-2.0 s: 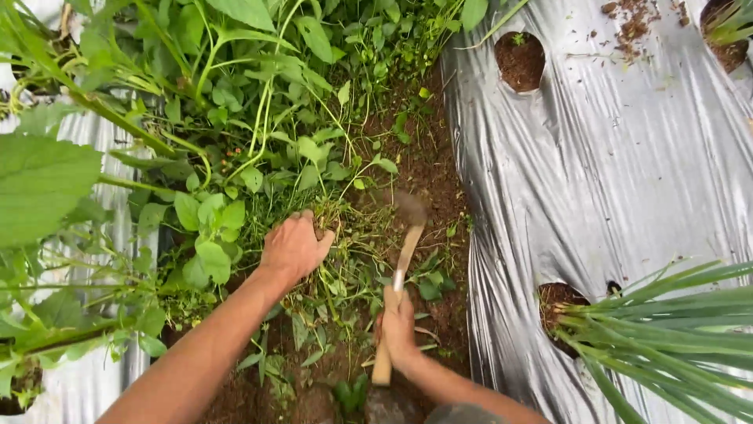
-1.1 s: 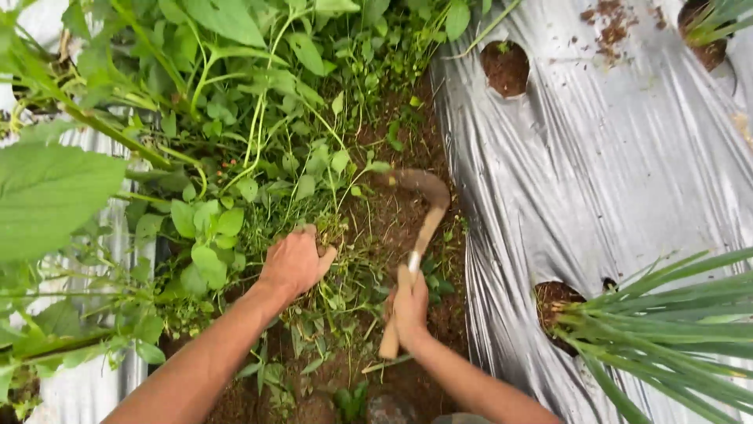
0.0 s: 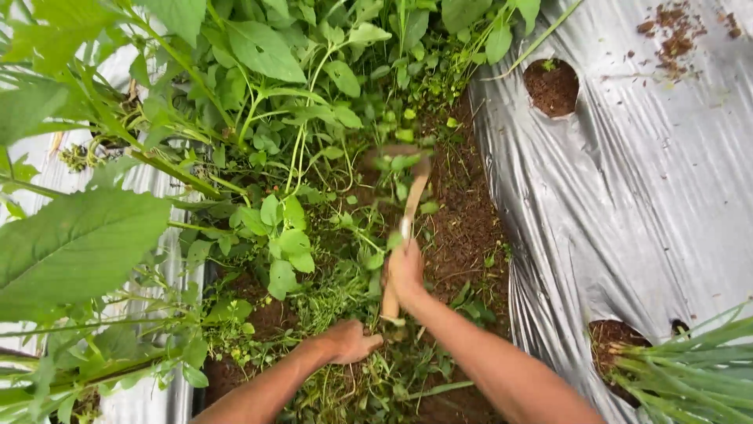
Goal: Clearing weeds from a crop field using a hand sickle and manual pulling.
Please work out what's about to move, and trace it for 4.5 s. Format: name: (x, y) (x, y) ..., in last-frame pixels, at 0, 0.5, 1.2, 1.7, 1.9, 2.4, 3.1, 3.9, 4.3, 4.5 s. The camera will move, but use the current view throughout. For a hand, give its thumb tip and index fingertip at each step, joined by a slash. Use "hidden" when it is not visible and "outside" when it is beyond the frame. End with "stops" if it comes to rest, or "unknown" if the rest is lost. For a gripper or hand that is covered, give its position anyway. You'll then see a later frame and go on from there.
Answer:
wooden-handled sickle: (407, 221) (393, 222) (391, 228) (443, 218) (423, 184) (415, 224) (409, 284) (429, 232) (435, 189) (387, 227)
bunch of cut green weeds: (365, 353) (361, 356) (362, 366) (355, 340) (355, 340) (358, 329) (363, 326) (368, 323) stops
left hand: (378, 341)/(355, 354) (379, 345)/(357, 357) (386, 357)/(367, 338) (356, 259)/(340, 207) (349, 272)/(348, 208) (339, 280)/(337, 275) (363, 354)/(347, 359) (361, 364)/(353, 364) (359, 369)/(362, 358) (367, 366)/(375, 348)
right hand: (394, 241)/(388, 245) (382, 241)/(377, 246) (382, 245)/(379, 253) (423, 229)/(419, 243) (408, 203)/(403, 215) (409, 237)/(406, 249) (407, 300)/(404, 313) (419, 242)/(415, 254) (418, 200)/(412, 210) (382, 238)/(379, 250)

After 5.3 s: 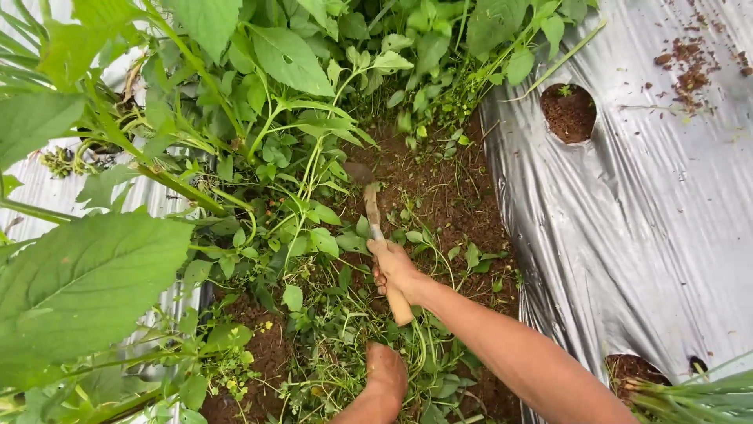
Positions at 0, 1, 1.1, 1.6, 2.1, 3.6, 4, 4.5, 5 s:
wooden-handled sickle: (375, 228) (381, 243) (390, 269) (425, 244) (421, 232) (437, 232) (441, 236) (426, 240) (431, 236)
bunch of cut green weeds: (374, 342) (378, 349) (376, 345) (376, 344) (375, 341) (380, 352) (378, 354) (385, 365) (388, 383)
left hand: (395, 391)/(380, 385) (396, 392)/(374, 385) (395, 394)/(373, 385) (393, 385)/(383, 368) (391, 383)/(376, 377) (386, 386)/(372, 384) (393, 381)/(374, 384) (391, 371)/(395, 345) (372, 307)/(324, 271)
right hand: (375, 234)/(375, 248) (379, 257)/(379, 270) (386, 287)/(386, 297) (417, 255)/(413, 264) (414, 249)/(411, 259) (416, 252)/(409, 264) (427, 248)/(424, 264) (416, 256)/(413, 269) (420, 251)/(412, 264)

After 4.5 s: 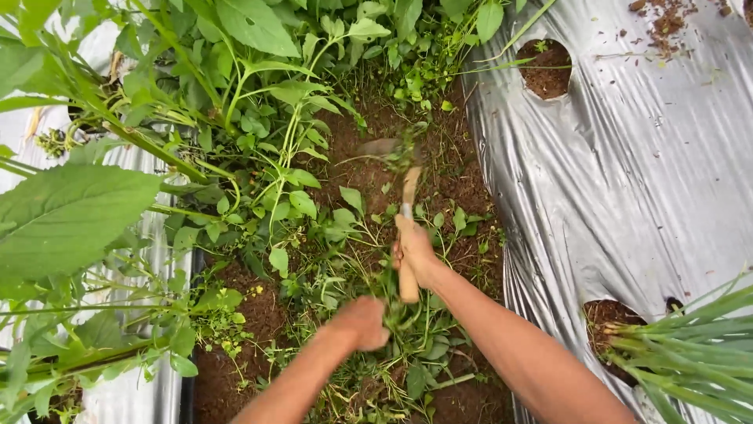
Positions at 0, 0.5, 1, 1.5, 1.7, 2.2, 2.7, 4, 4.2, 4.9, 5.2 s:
wooden-handled sickle: (407, 207) (410, 201) (395, 262) (383, 243) (380, 279) (400, 279) (409, 304) (408, 316) (433, 292) (450, 306) (445, 327)
bunch of cut green weeds: (367, 324) (366, 337) (366, 337) (366, 337) (363, 333) (368, 344) (368, 346) (370, 361) (367, 356) (366, 359) (368, 362)
left hand: (376, 333)/(382, 311) (357, 274)/(309, 241) (331, 295)/(293, 243) (318, 286)/(310, 278) (321, 292)/(310, 277) (374, 319)/(365, 332) (330, 329)/(330, 327) (343, 354)/(337, 352) (335, 355)/(336, 350) (340, 357)/(333, 358) (337, 356)/(327, 362)
right hand: (397, 223)/(395, 236) (399, 215)/(393, 230) (393, 272)/(392, 285) (379, 260)/(378, 277) (381, 287)/(389, 304) (401, 291)/(399, 306) (408, 316)/(409, 331) (411, 331)/(411, 343) (426, 310)/(421, 323) (438, 321)/(439, 337) (434, 343)/(430, 353)

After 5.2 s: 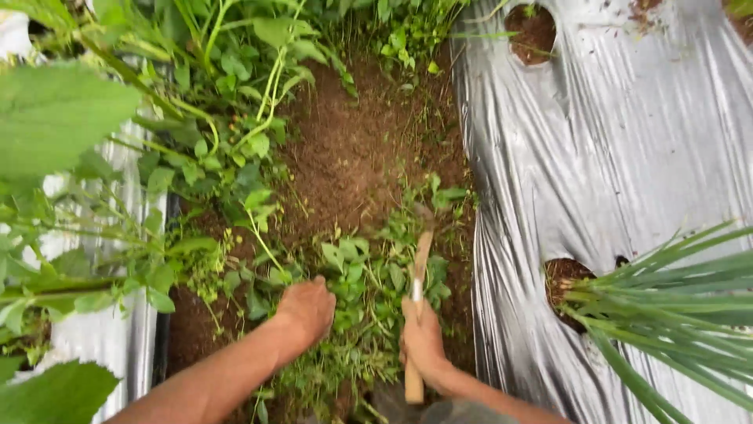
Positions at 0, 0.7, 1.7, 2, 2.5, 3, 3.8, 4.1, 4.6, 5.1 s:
wooden-handled sickle: (418, 285) (429, 313) (404, 226) (428, 159) (413, 217) (403, 202) (398, 150) (387, 144) (383, 129) (393, 132)
bunch of cut green weeds: (344, 312) (355, 313) (361, 236) (358, 240) (360, 242) (361, 242) (363, 249) stops
left hand: (313, 309)/(303, 314) (322, 334)/(317, 301) (324, 265)/(335, 193) (358, 242)/(341, 186) (346, 258)/(332, 215) (346, 258)/(335, 216) (358, 267)/(338, 219) (363, 266)/(342, 218) (361, 265)/(341, 224) (366, 273)/(343, 224)
right hand: (406, 299)/(403, 308) (420, 329)/(422, 344) (402, 261)/(402, 257) (411, 195)/(415, 190) (396, 228)/(394, 232) (389, 209)/(385, 220) (385, 155)/(379, 164) (377, 152)/(371, 159) (374, 135)/(370, 145) (381, 148)/(376, 159)

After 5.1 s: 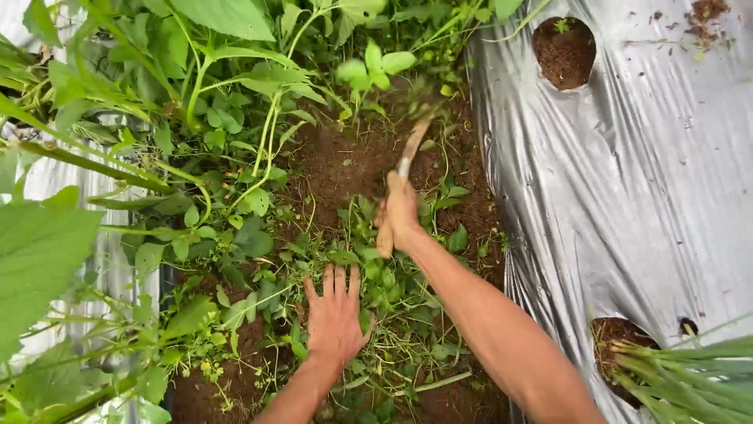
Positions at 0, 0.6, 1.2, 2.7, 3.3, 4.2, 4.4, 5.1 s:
wooden-handled sickle: (405, 165) (417, 162) (424, 152) (393, 251) (415, 270) (414, 304) (416, 303) (385, 259)
bunch of cut green weeds: (379, 294) (379, 294) (379, 294) (379, 294) (383, 297) (406, 310) stops
left hand: (384, 322)/(356, 269) (386, 320)/(355, 266) (385, 317)/(359, 273) (368, 329)/(362, 272) (378, 320)/(364, 259) (398, 245)/(398, 203) (396, 253)/(395, 210) (318, 260)/(310, 233)
right hand: (392, 184)/(388, 194) (397, 181)/(393, 196) (404, 170)/(398, 180) (395, 258)/(382, 270) (403, 295)/(395, 296) (403, 339)/(407, 343) (405, 337)/(410, 342) (380, 267)/(378, 281)

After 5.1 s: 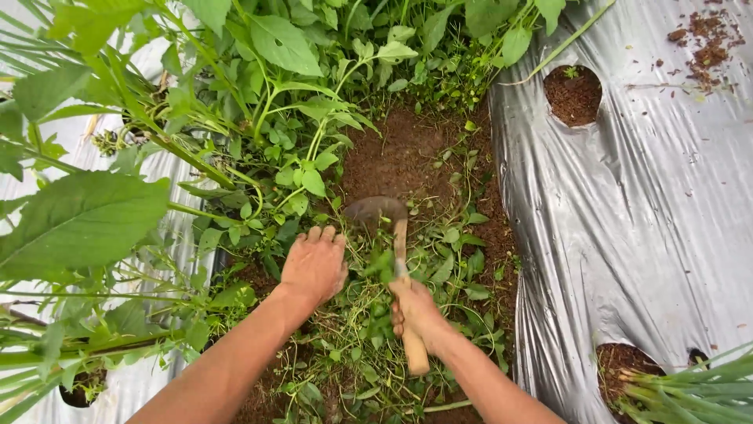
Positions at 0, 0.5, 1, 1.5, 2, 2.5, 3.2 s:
wooden-handled sickle: (400, 266) (366, 286) (347, 272) (345, 245) (332, 245) (326, 254) (353, 286)
tall thick-stemmed leafy weed: (165, 144) (165, 144) (165, 144) (160, 163) (148, 165) (142, 170) (141, 182)
left hand: (342, 262)/(338, 239) (295, 265)/(298, 266) (311, 232)/(344, 209) (267, 199)/(278, 167) (262, 198)/(261, 176) (264, 202)/(256, 190) (270, 227)/(281, 186)
right hand: (394, 271)/(393, 286) (362, 293)/(362, 316) (339, 288)/(336, 305) (340, 250)/(332, 262) (324, 249)/(322, 268) (317, 260)/(315, 279) (339, 303)/(332, 316)

